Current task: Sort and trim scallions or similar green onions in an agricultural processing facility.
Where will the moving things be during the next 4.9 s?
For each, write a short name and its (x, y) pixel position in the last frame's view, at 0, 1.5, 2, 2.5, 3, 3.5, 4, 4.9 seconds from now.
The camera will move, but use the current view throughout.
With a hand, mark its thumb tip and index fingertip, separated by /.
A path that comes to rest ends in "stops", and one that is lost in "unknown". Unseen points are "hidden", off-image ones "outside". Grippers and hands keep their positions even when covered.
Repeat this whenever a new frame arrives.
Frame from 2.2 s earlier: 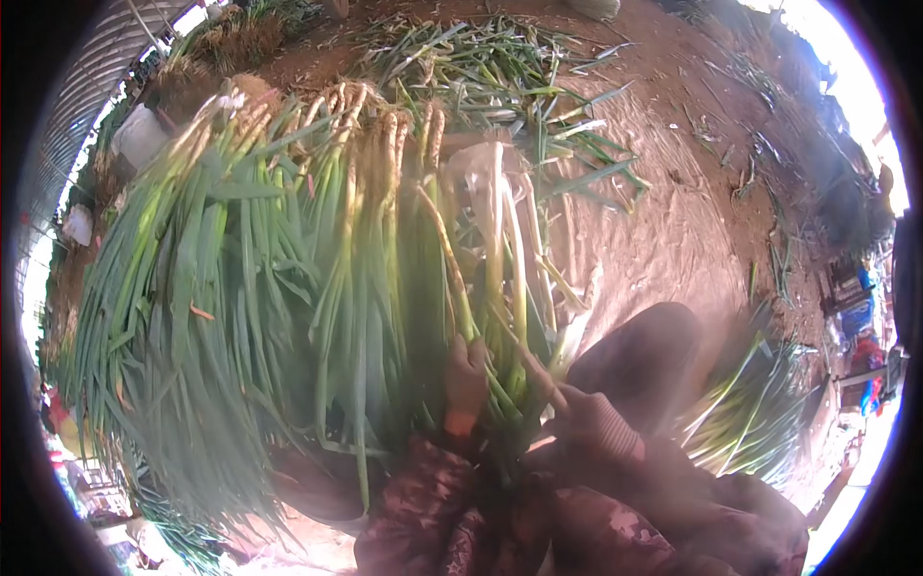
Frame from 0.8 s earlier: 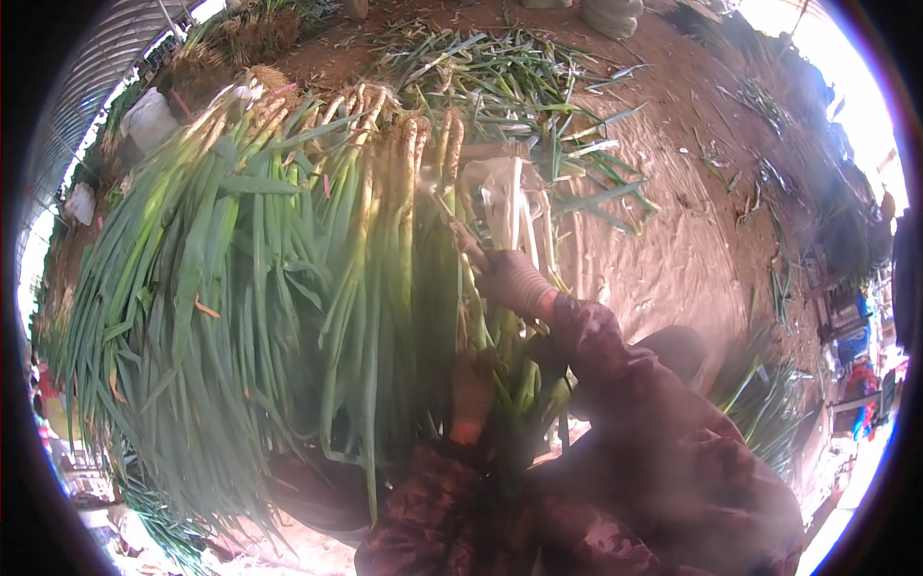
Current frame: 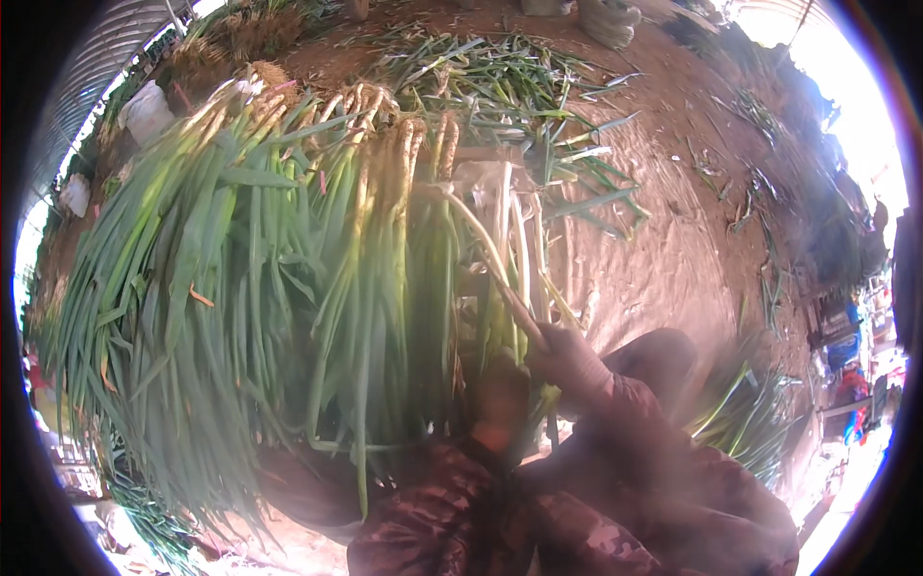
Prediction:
wooden-handled knife: (513, 305) (503, 342) (491, 269) (481, 213) (483, 201) (504, 249) (476, 260) (497, 345)
slender curved scallion: (515, 305) (529, 263) stops
thick scallion: (440, 256) (464, 296) (468, 295) (470, 299) (472, 307) (494, 301) (488, 281) (488, 281)
scallion with a bent leaf: hidden (430, 239) (430, 239) (430, 239) (430, 239) (430, 239) (431, 243) (453, 287)
left hand: (528, 373)/(517, 361) (465, 328)/(455, 334) (458, 328)/(458, 331) (459, 333)/(458, 338) (461, 356)/(461, 346) (506, 379)/(501, 363) (446, 272)/(442, 257) (460, 309)/(449, 303)
right hand: (527, 359)/(525, 334) (522, 391)/(523, 373) (502, 308)/(509, 302) (494, 243)/(481, 225) (487, 227)/(477, 202) (507, 294)/(510, 277) (489, 301)/(494, 286) (525, 392)/(515, 368)

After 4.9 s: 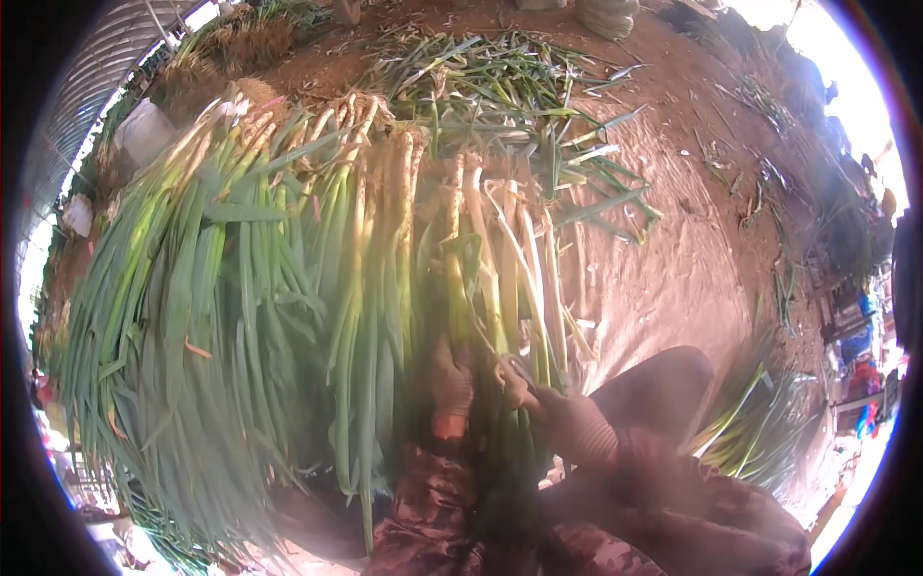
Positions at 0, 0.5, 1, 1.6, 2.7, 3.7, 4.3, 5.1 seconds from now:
wooden-handled knife: (508, 374) (492, 322) (478, 280) (474, 223) (516, 312) (461, 313) (469, 336) (487, 394)
scallion with a bent leaf: (459, 310) (462, 310) (455, 303) (456, 298) (477, 307) hidden hidden (466, 316)
long scallion: (405, 295) (405, 295) (405, 295) (405, 295) (405, 295) hidden hidden (443, 320)
left hand: (468, 338)/(456, 330) (467, 336)/(459, 339) (459, 337)/(459, 335) (463, 356)/(467, 351) (494, 349)/(476, 321) (436, 309)/(418, 295) (443, 311)/(426, 300) (433, 323)/(426, 312)
right hand: (538, 422)/(527, 398) (505, 363)/(516, 349) (494, 323)/(503, 306) (485, 254)/(474, 222) (527, 351)/(531, 333) (481, 354)/(482, 340) (482, 379)/(483, 358) (509, 448)/(508, 426)

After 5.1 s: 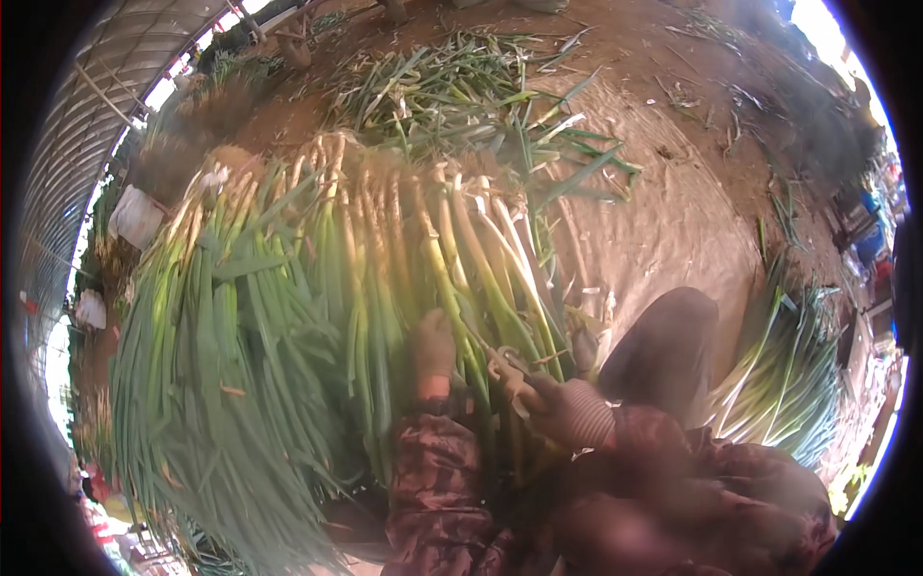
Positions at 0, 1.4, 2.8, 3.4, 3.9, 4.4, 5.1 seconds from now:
wooden-handled knife: (505, 372) (447, 230) (502, 307) (515, 339) (485, 269) (483, 232) (458, 348)
long scallion: (453, 314) (454, 294) (499, 324) (489, 320) (491, 315) (500, 295) (479, 298)
straight scallion: (405, 291) (405, 291) (405, 291) (405, 291) (405, 291) (405, 291) (415, 312)
left hand: (445, 319)/(438, 312) (458, 317)/(451, 311) (508, 351)/(497, 347) (497, 333)/(487, 333) (497, 333)/(485, 325) (502, 320)/(487, 315) (428, 354)/(427, 350)
right hand: (536, 419)/(531, 398) (461, 254)/(445, 237) (527, 337)/(540, 330) (543, 357)/(549, 348) (508, 294)/(515, 289) (504, 261)/(496, 245) (490, 378)/(497, 366)

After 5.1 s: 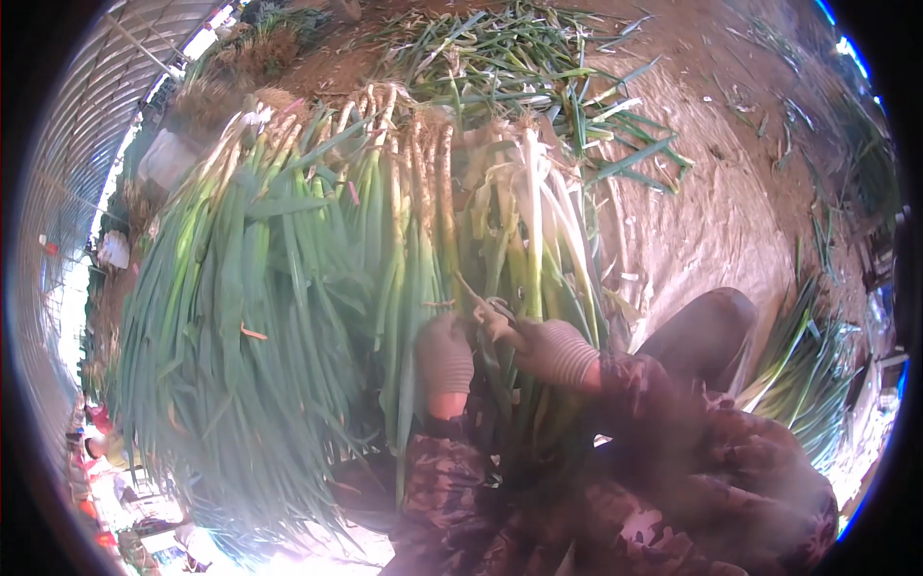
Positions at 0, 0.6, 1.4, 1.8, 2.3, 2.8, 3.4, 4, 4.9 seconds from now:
wooden-handled knife: (490, 317) (481, 285) (527, 302) (526, 313) (498, 249) (491, 203) (491, 183) (490, 188) (492, 289)
straight scallion: (450, 274) (453, 264) (482, 260) (476, 262) (475, 258) (472, 250) (466, 249) (479, 247) (459, 238)
left hand: (458, 319)/(457, 315) (471, 292)/(462, 293) (481, 279)/(472, 283) (464, 257)/(463, 267) (474, 260)/(471, 273) (483, 263)/(473, 265) (479, 269)/(472, 276) (479, 276)/(481, 281) (445, 285)/(421, 269)
right hand: (519, 352)/(528, 341) (501, 313)/(510, 303) (551, 351)/(553, 327) (552, 351)/(558, 334) (519, 278)/(524, 266) (504, 237)/(502, 221) (494, 205)/(504, 198) (494, 222)/(507, 221) (513, 336)/(516, 318)

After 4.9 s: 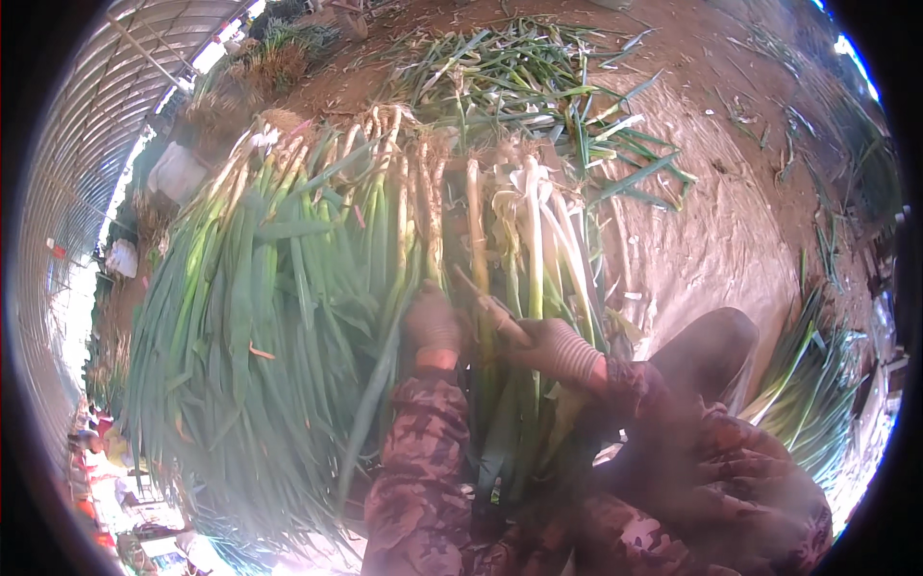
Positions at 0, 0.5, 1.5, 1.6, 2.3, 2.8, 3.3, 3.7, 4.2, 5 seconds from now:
wooden-handled knife: (495, 312) (526, 340) (496, 293) (492, 281) (446, 215) (505, 272) (538, 316) (499, 280) (489, 318) (522, 345)
scallion with a thin curved stalk: (436, 282) (472, 301) (465, 294) (463, 289) (454, 274) (464, 298) (485, 302) (506, 292) stops
scallion with a tan stalk: hidden (405, 287) (405, 287) (405, 287) (405, 287) (405, 287) (405, 287) (405, 287) (433, 279) (476, 308)
left hand: (450, 308)/(427, 292) (471, 319)/(454, 312) (462, 323)/(453, 316) (461, 325)/(453, 318) (463, 329)/(459, 321) (466, 334)/(465, 318) (508, 339)/(500, 330) (502, 361)/(484, 341) (446, 311)/(426, 295) (464, 328)/(467, 315)
right hand: (514, 358)/(519, 341) (554, 388)/(558, 367) (520, 322)/(527, 312) (514, 311)/(521, 300) (462, 244)/(472, 235) (521, 312)/(524, 294) (561, 369)/(564, 348) (512, 330)/(518, 315) (516, 361)/(522, 344) (547, 399)/(550, 373)

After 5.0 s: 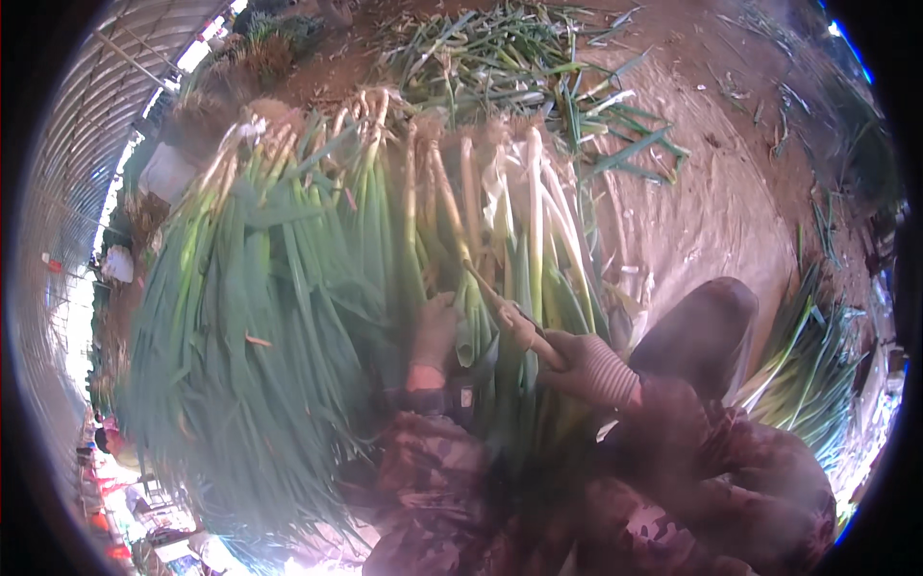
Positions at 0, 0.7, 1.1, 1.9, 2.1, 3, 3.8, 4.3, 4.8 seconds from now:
wooden-handled knife: (516, 323) (517, 337) (511, 318) (493, 279) (480, 258) (450, 210) (517, 318) (495, 293) (483, 270)
scallion with a tan stalk: (469, 288) (471, 292) (473, 290) (473, 289) (472, 285) (472, 286) (478, 300) (517, 280) (489, 283)
left hand: (457, 309)/(460, 295) (475, 316)/(460, 306) (476, 315)/(469, 309) (476, 307)/(465, 308) (475, 310)/(467, 309) (473, 318)/(466, 313) (473, 335)/(470, 339) (535, 377)/(523, 362) (430, 283)/(408, 273)
right hand: (545, 376)/(546, 349) (544, 384)/(551, 367) (534, 361)/(543, 346) (511, 309)/(520, 300) (495, 289)/(505, 283) (464, 241)/(474, 228) (542, 356)/(546, 339) (523, 331)/(526, 310) (500, 321)/(507, 302)

